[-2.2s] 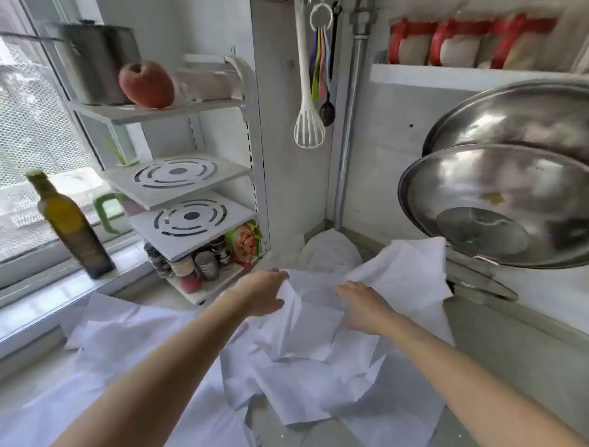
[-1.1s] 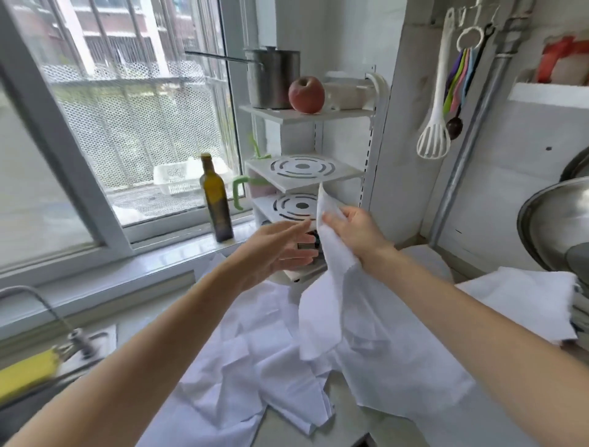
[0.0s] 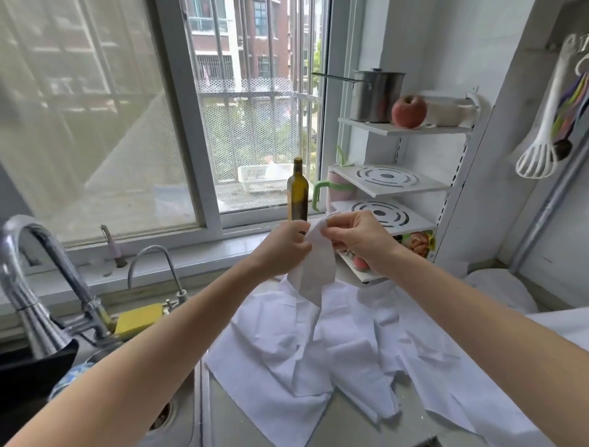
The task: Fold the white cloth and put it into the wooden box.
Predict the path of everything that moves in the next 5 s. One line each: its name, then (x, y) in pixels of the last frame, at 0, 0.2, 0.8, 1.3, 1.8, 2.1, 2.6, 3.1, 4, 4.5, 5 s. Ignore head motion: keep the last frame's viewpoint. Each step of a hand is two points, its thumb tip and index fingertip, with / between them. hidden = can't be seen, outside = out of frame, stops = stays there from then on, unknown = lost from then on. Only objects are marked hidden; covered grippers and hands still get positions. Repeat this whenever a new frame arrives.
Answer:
white cloth: (315, 267) (321, 286) (307, 230) (300, 398) (313, 440) (311, 443) (303, 438) (297, 439) (292, 440) (299, 435) (301, 430)
left hand: (306, 241)/(319, 241) (283, 246)/(295, 252) (252, 241)/(261, 233) outside/(283, 435) outside (267, 420)/(246, 439) (245, 397)/(239, 410) (237, 403)/(237, 402) (234, 399)/(231, 401) (277, 445)/(280, 414) outside/(276, 429)
right hand: (323, 234)/(315, 233) (346, 240)/(342, 248) (366, 251)/(356, 241) (367, 425)/(330, 413) outside (337, 391)/(330, 390) (323, 378)/(324, 381) (325, 377)/(318, 379) (327, 379)/(319, 378) outside/(302, 422) outside/(334, 411)

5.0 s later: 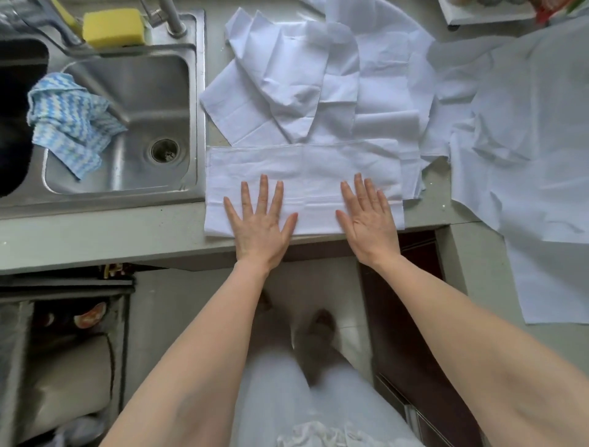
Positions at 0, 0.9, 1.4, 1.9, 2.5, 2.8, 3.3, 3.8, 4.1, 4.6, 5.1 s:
white cloth: (305, 189) (309, 190) (347, 191) (290, 181) (277, 184) (276, 191) (272, 193) (271, 193) (270, 196) (265, 200) (263, 196)
left hand: (293, 213)/(277, 181) (336, 241)/(321, 195) (367, 251)/(355, 197) (274, 203)/(284, 213) (236, 185)/(246, 203) (229, 184)/(227, 207) (261, 193)/(242, 164) (272, 231)/(259, 185) (245, 248)/(257, 202) (223, 203)/(214, 223) (219, 189)/(219, 204)
right hand: (339, 211)/(346, 181) (387, 191)/(391, 197) (419, 213)/(424, 219) (291, 155)/(293, 164) (308, 169)/(310, 148) (322, 180)/(325, 174) (270, 195)/(262, 166) (316, 231)/(305, 194) (325, 245)/(309, 213) (304, 195)/(309, 202) (301, 179)/(305, 177)

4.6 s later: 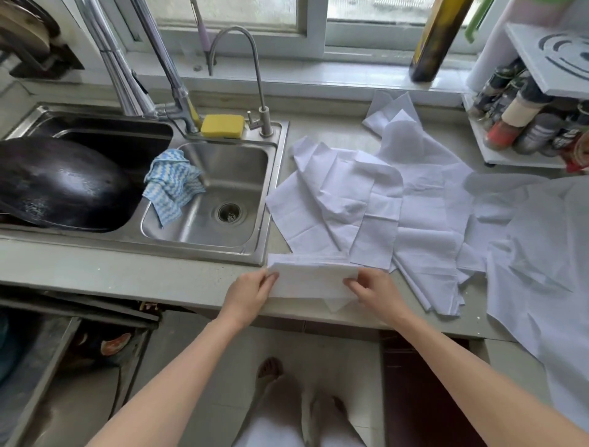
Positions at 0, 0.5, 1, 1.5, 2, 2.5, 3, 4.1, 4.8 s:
white cloth: (311, 278) (307, 271) (296, 268) (311, 271) (220, 294) outside hidden outside outside
left hand: (275, 273)/(266, 290) (273, 259)/(269, 270) (290, 260)/(293, 235) (277, 255)/(278, 253) (188, 303)/(185, 302) outside unknown
right hand: (346, 280)/(349, 287) (344, 265)/(348, 263) (298, 277)/(302, 249) (337, 252)/(328, 247) (250, 264)/(260, 260) outside outside outside outside

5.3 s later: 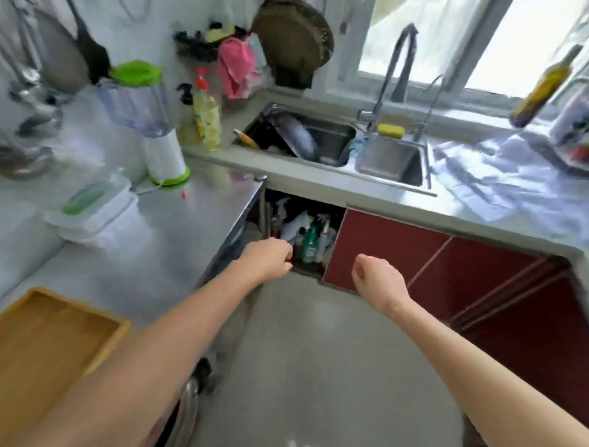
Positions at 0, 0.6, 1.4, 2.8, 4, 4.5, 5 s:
white cloth: (479, 170) (479, 170) (470, 171) (539, 179) (492, 201) (481, 204) (478, 212)
left hand: (292, 261)/(288, 258) (449, 199)/(449, 191) (468, 164)/(466, 161) (537, 133)/(531, 125) (466, 217)/(462, 206) (463, 178)/(460, 180) (452, 180)/(445, 185)
right hand: (358, 268)/(359, 273) (528, 219)/(527, 222) (475, 185)/(480, 189) outside (543, 227)/(549, 213) (536, 193)/(542, 197) (525, 197)/(533, 194)

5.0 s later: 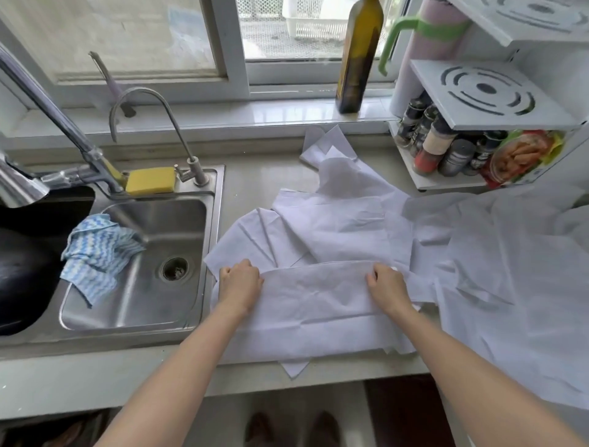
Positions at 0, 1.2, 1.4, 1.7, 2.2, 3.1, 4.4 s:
white cloth: (313, 311) (301, 310) (309, 311) (306, 308) (321, 313) (275, 324) (271, 316)
left hand: (257, 271)/(254, 275) (284, 328)/(274, 294) (289, 328)/(269, 288) (310, 348)/(305, 285) (324, 319)/(321, 287) (212, 303)/(232, 318) (227, 319)/(229, 308)
right hand: (374, 273)/(378, 281) (324, 318)/(328, 288) (360, 314)/(379, 286) (372, 302)/(385, 298) (404, 312)/(410, 325) (279, 307)/(283, 316) (310, 321)/(313, 318)

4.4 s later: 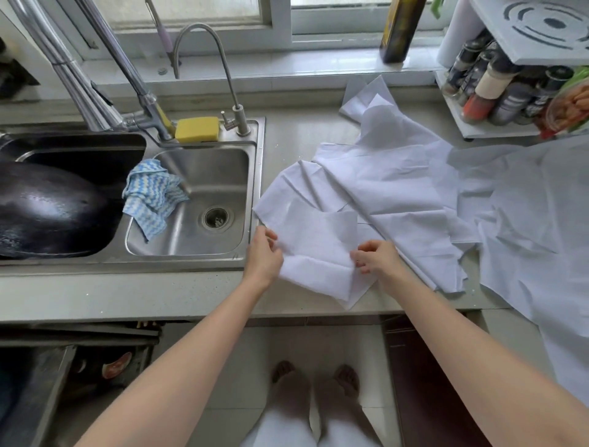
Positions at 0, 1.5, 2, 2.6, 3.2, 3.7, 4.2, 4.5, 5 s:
white cloth: (315, 249) (315, 251) (310, 239) (313, 236) (304, 237) (315, 236) (296, 225) (187, 265) outside
left hand: (275, 249)/(277, 239) (308, 298)/(302, 256) (285, 247)/(284, 262) (270, 229)/(270, 239) (277, 230)/(273, 219) (287, 221)/(283, 215) (271, 218)/(269, 219) (136, 267)/(134, 260) outside
right hand: (351, 257)/(354, 253) (349, 275)/(336, 264) (347, 241)/(358, 248) (346, 217)/(349, 222) (308, 242)/(304, 218) (339, 217)/(334, 209) (321, 213)/(327, 206) (210, 244)/(211, 239) outside

